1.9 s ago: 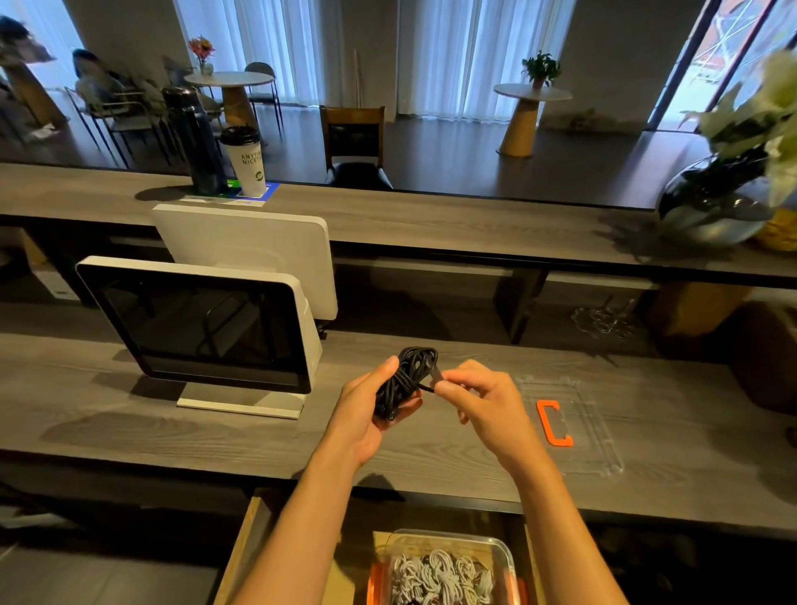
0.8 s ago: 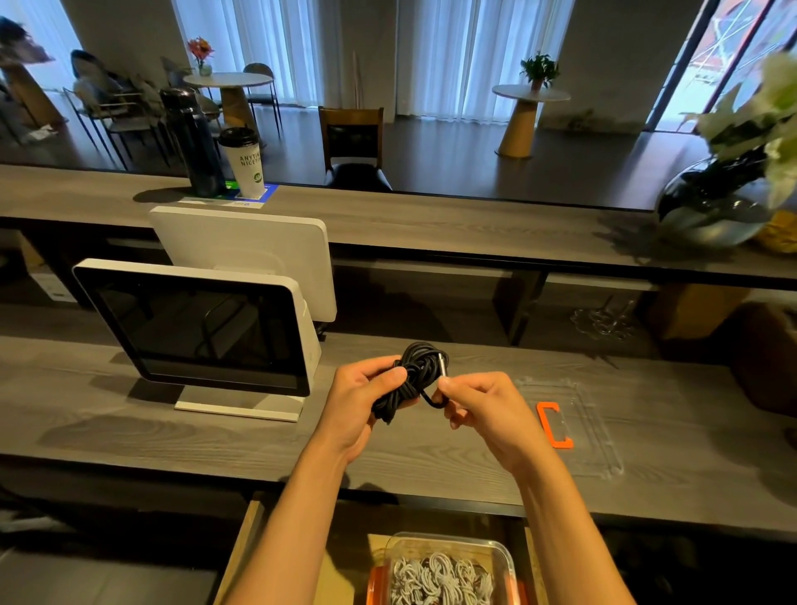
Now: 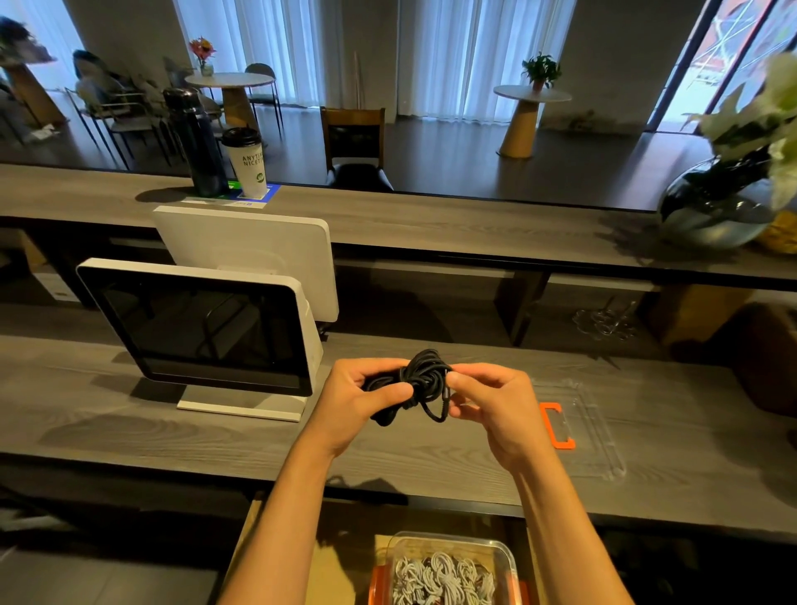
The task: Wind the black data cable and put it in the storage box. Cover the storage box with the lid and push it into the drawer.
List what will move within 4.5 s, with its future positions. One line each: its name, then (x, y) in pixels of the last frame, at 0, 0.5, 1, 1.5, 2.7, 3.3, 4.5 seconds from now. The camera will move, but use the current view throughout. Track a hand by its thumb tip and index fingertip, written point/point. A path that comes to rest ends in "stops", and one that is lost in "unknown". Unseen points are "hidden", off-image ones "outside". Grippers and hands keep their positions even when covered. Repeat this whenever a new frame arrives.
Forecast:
black data cable: (415, 383) (416, 376) (425, 375) (421, 382) (431, 383) (431, 389) outside
left hand: (414, 385)/(419, 359) (407, 360)/(422, 359) (425, 372)/(428, 352) (416, 379)/(423, 358) (422, 376)/(436, 362) (422, 381)/(437, 377) (463, 555)/(460, 576)
right hand: (445, 376)/(440, 371) (436, 376)/(440, 356) (456, 366)/(454, 359) (445, 390)/(450, 389) (455, 372)/(458, 368) (458, 370)/(451, 372) (491, 571)/(469, 573)

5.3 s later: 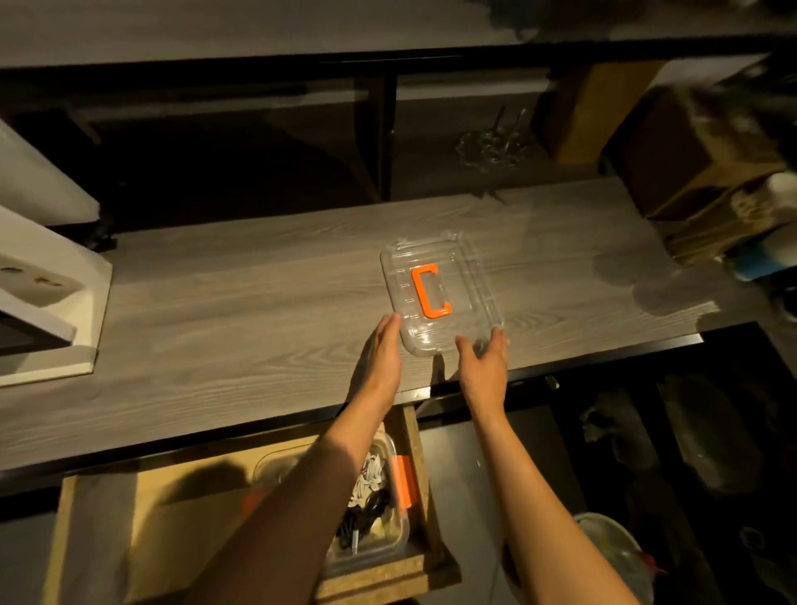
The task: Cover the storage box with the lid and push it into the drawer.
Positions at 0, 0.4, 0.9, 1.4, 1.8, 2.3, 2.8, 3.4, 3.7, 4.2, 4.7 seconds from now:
clear lid with orange handle: (440, 293) (441, 298) (394, 316) (275, 406) (261, 495) (293, 542) (328, 510) (316, 503) (320, 495) (319, 500) (314, 508)
clear storage box with orange latches: (349, 505) (349, 505) (349, 505) (349, 505) (349, 505) (349, 505) (349, 505) (322, 506) (323, 499) (323, 504) (317, 514)
left hand: (396, 312)/(400, 311) (409, 302)/(406, 313) (382, 345)/(384, 350) (201, 406)/(213, 400) (169, 489)/(184, 495) (222, 543)/(233, 550) (287, 520)/(249, 509) (271, 507)/(235, 508) (283, 488)/(231, 491) (285, 501)/(240, 505) (268, 513)/(226, 500)
right hand: (459, 334)/(492, 326) (466, 330)/(500, 325) (443, 360)/(463, 354) (358, 445)/(359, 413) (353, 489)/(373, 462) (370, 514)/(378, 486) (357, 503)/(399, 463) (342, 495)/(393, 461) (340, 485)/(395, 449) (342, 490)/(390, 465) (346, 502)/(392, 470)

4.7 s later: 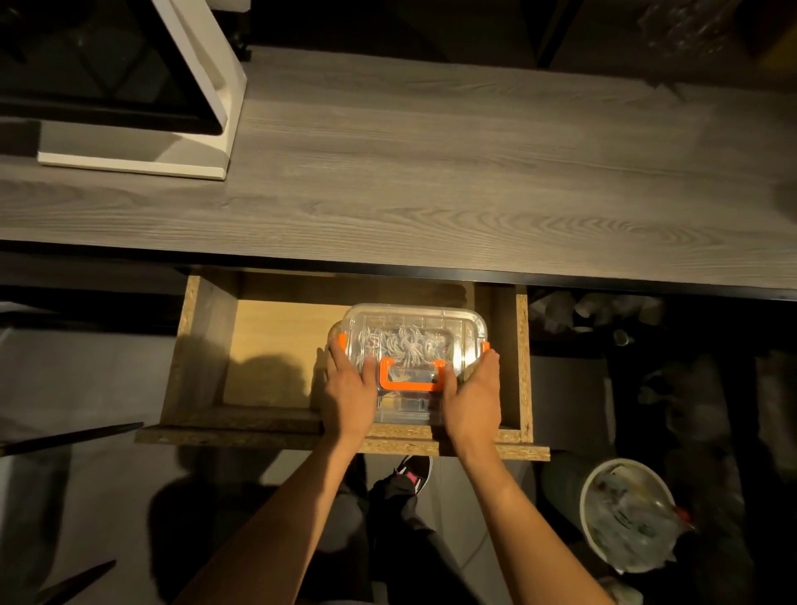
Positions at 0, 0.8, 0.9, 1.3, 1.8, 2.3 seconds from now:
clear lid with orange handle: (412, 363) (412, 298) (412, 298) hidden hidden hidden
clear storage box with orange latches: (412, 371) (412, 309) (412, 309) hidden hidden hidden
wooden drawer: (336, 363) (355, 321) (357, 318) (359, 302) (362, 297) (377, 297)
left hand: (370, 355)/(332, 334) (315, 342)/(279, 365) (323, 309)/(311, 328) (329, 256)/(328, 282) (342, 261)/(337, 278) (345, 261)/(348, 292)
right hand: (446, 365)/(494, 349) (446, 304)/(503, 296) (450, 315)/(515, 332) (447, 273)/(498, 331) (439, 269)/(448, 287) (426, 271)/(417, 284)

